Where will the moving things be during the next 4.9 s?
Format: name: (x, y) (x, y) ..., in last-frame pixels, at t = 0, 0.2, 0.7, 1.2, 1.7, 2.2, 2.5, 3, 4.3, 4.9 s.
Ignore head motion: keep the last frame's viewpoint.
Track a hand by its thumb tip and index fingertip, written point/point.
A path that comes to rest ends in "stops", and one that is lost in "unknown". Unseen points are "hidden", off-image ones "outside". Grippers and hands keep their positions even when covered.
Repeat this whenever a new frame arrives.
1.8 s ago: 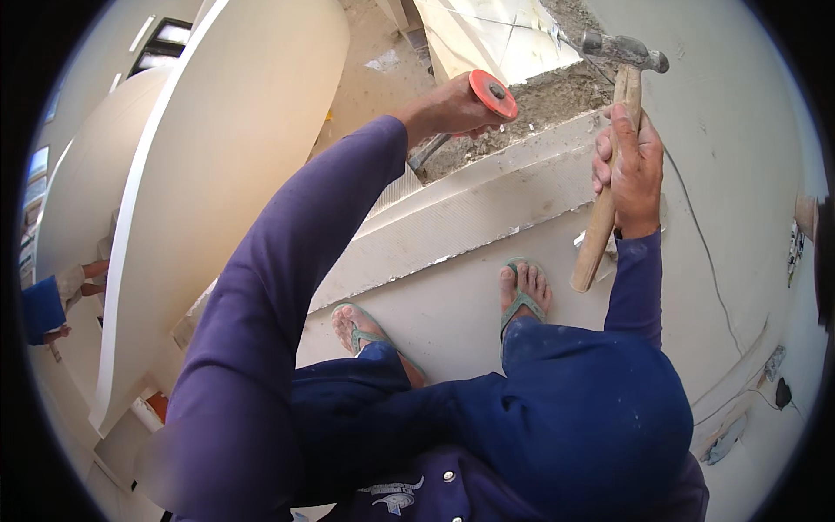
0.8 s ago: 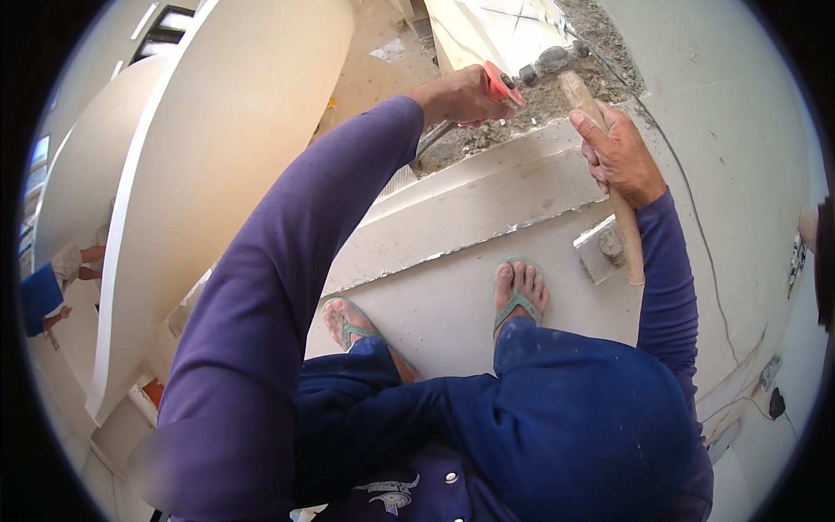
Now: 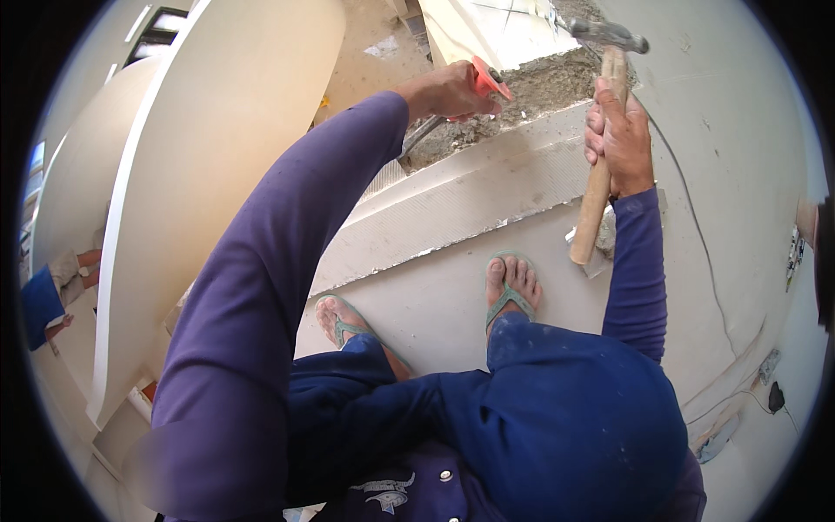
ball-peen hammer with wooden handle: (608, 120) (581, 137) (595, 124) (576, 133) (576, 128) (581, 134) (582, 151) (542, 255) (527, 260) (527, 260)
chisel with orange grip and guard: (454, 104) (456, 105) (457, 104) (455, 105) (457, 116) (460, 119) (462, 120) (467, 116) (466, 123) (462, 125)
left hand: (502, 110)/(484, 107) (500, 114)/(496, 100) (499, 115)/(494, 100) (499, 110)/(491, 98) (502, 102)/(488, 88) (500, 109)/(486, 84) (503, 112)/(488, 85) (505, 107)/(492, 81) (503, 120)/(503, 91) (392, 139)/(372, 149)
right hand: (602, 79)/(594, 96) (554, 112)/(560, 127) (585, 86)/(583, 101) (550, 110)/(557, 122) (560, 108)/(562, 122) (561, 107)/(572, 123) (557, 131)/(570, 141) (532, 268)/(538, 269) (481, 88)/(496, 84) (470, 113)/(497, 98)

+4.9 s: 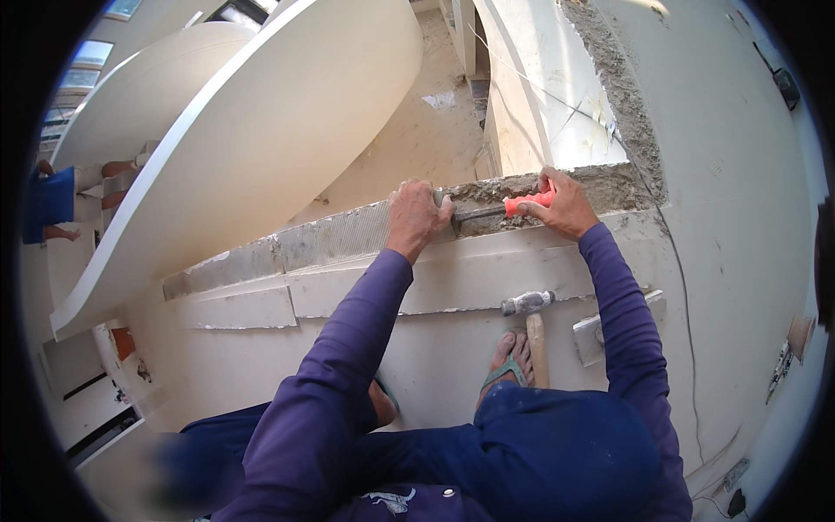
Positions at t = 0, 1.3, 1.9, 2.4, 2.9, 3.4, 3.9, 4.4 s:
chisel with orange grip and guard: (511, 206) (504, 208) (505, 207) (495, 208) (488, 208) (480, 209) (460, 215) (465, 217)
long ribbed tile strip: (359, 234) (353, 232) (355, 233) (356, 233) (355, 231) (352, 233) (348, 232) (339, 237)
left hand: (447, 199)/(427, 202) (454, 188)/(436, 193) (452, 188)/(435, 193) (451, 188)/(434, 192) (452, 187)/(435, 192) (450, 185)/(432, 191) (449, 183)/(431, 191) (435, 180)/(418, 192)
right hand: (522, 199)/(547, 191) (516, 208)/(547, 192) (514, 202)/(545, 189) (503, 204)/(535, 189) (497, 205)/(530, 193) (490, 206)/(526, 193) (468, 212)/(501, 196) (473, 214)/(507, 201)

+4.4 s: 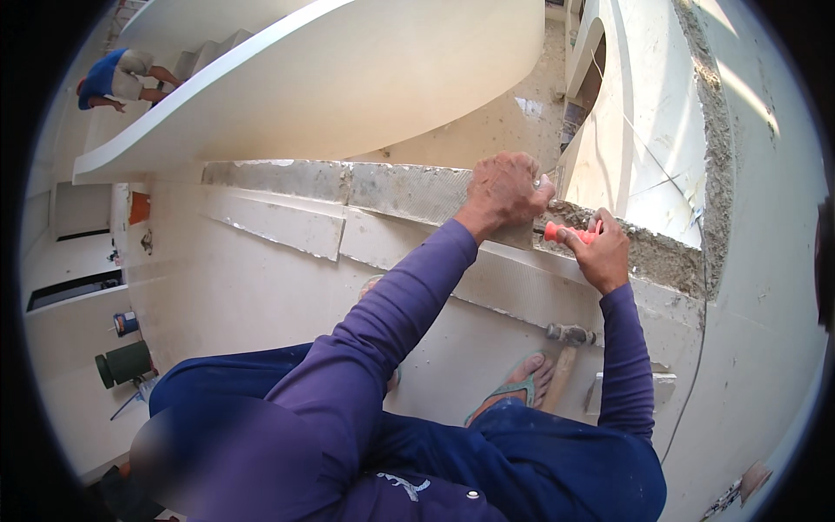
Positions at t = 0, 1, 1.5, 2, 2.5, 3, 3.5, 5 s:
chisel with orange grip and guard: (553, 232) (482, 339) (468, 344) (480, 337) stops
long ribbed tile strip: (437, 196) (434, 196) (463, 208) (488, 250) (514, 298) (592, 299) (629, 423) (624, 428)
left hand: (543, 186)/(521, 189) (548, 174)/(522, 183) (580, 205)/(556, 210) (617, 292)/(588, 291) (595, 404)/(580, 392) (591, 445)/(585, 432) (525, 276)/(543, 275) (434, 304)/(411, 277)
right hand: (559, 232)/(593, 235) (485, 346)/(515, 326) (478, 357)/(498, 329) (515, 336)/(521, 315) (591, 256)/(539, 282) (621, 292)/(618, 274) (669, 430)/(667, 421) (653, 398)/(650, 415)

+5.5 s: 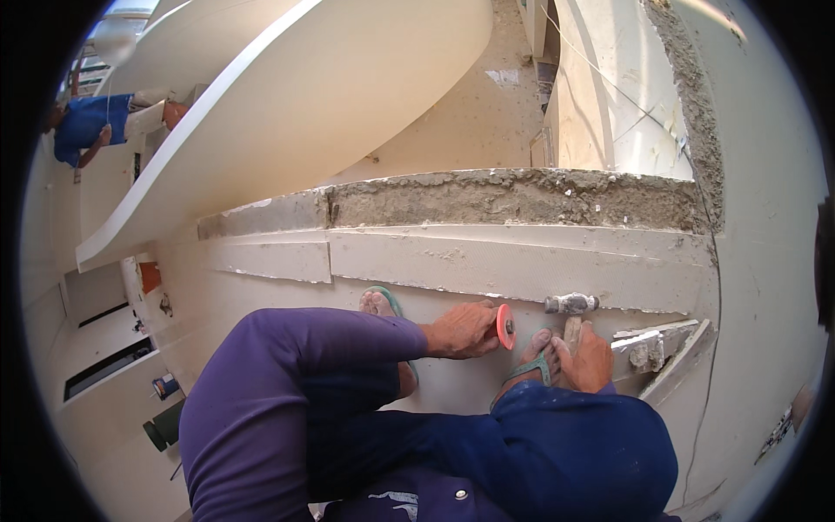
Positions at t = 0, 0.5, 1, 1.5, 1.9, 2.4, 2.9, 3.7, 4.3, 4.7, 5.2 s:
ball-peen hammer with wooden handle: (573, 342) (571, 342) (414, 247) (357, 226) (371, 241) (377, 258) (405, 248) (416, 253) (406, 258) (421, 256) (411, 263)
chisel with orange grip and guard: (463, 333) (293, 219) (325, 209) (359, 211) (364, 203) (371, 204) (382, 203) stops
left hand: (502, 345)/(496, 330) (338, 227)/(336, 214) (370, 202)/(360, 190) (398, 215)/(389, 207) (408, 203)/(398, 200) (415, 204)/(406, 198) (426, 206)/(416, 201) (422, 203)/(414, 201) stops
right hand: (558, 341)/(581, 339) (559, 344)/(575, 341) (465, 239)/(494, 175) (413, 206)/(453, 168) (431, 207)/(449, 199) (425, 224)/(442, 224) (453, 214)/(463, 221) (452, 213)/(464, 219) (438, 225)/(448, 229) (450, 220)/(463, 224) (448, 221)/(458, 228)

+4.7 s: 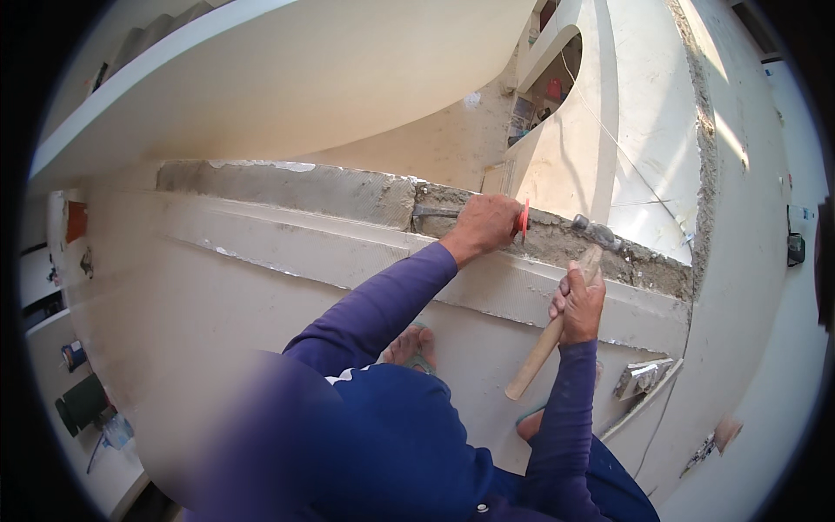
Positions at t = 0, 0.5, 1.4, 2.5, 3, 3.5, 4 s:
ball-peen hammer with wooden handle: (570, 298) (543, 300) (546, 310) (535, 297) stops
left hand: (511, 229)/(506, 227) (511, 227)/(507, 226) (511, 234)/(504, 228) (505, 231)/(501, 229) (459, 198)/(446, 168) (421, 197)/(410, 174) (426, 193)/(408, 175)
right hand: (570, 264)/(573, 269) (561, 262)/(563, 269) (531, 278)/(539, 280) (514, 211)/(534, 203) (510, 194)/(519, 209) (510, 197)/(515, 203) (502, 194)/(510, 201)

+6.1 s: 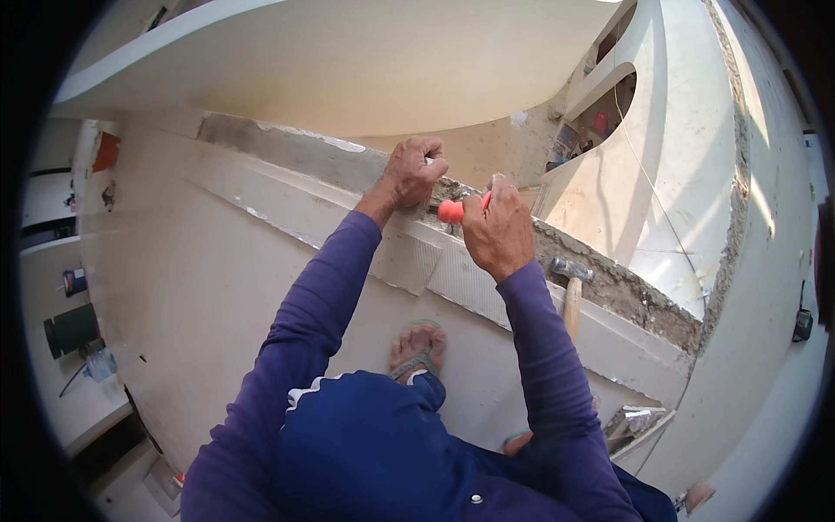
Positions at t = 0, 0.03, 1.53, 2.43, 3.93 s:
ball-peen hammer with wooden handle: (573, 311) (573, 311) (573, 311) (565, 328) (513, 280)
chisel with orange grip and guard: (453, 211) (452, 212) (446, 209) (443, 198) (444, 191)
small broken tile piece: (417, 198) (414, 196) (308, 287) stops
left hand: (440, 161)/(430, 163) (435, 156)/(426, 159) (406, 258)/(410, 224) (488, 221)/(481, 210) (491, 207)/(481, 201)
right hand: (478, 199)/(493, 204) (473, 200)/(488, 204) (479, 190)/(479, 210) (558, 304)/(575, 304) (533, 272)/(515, 282)

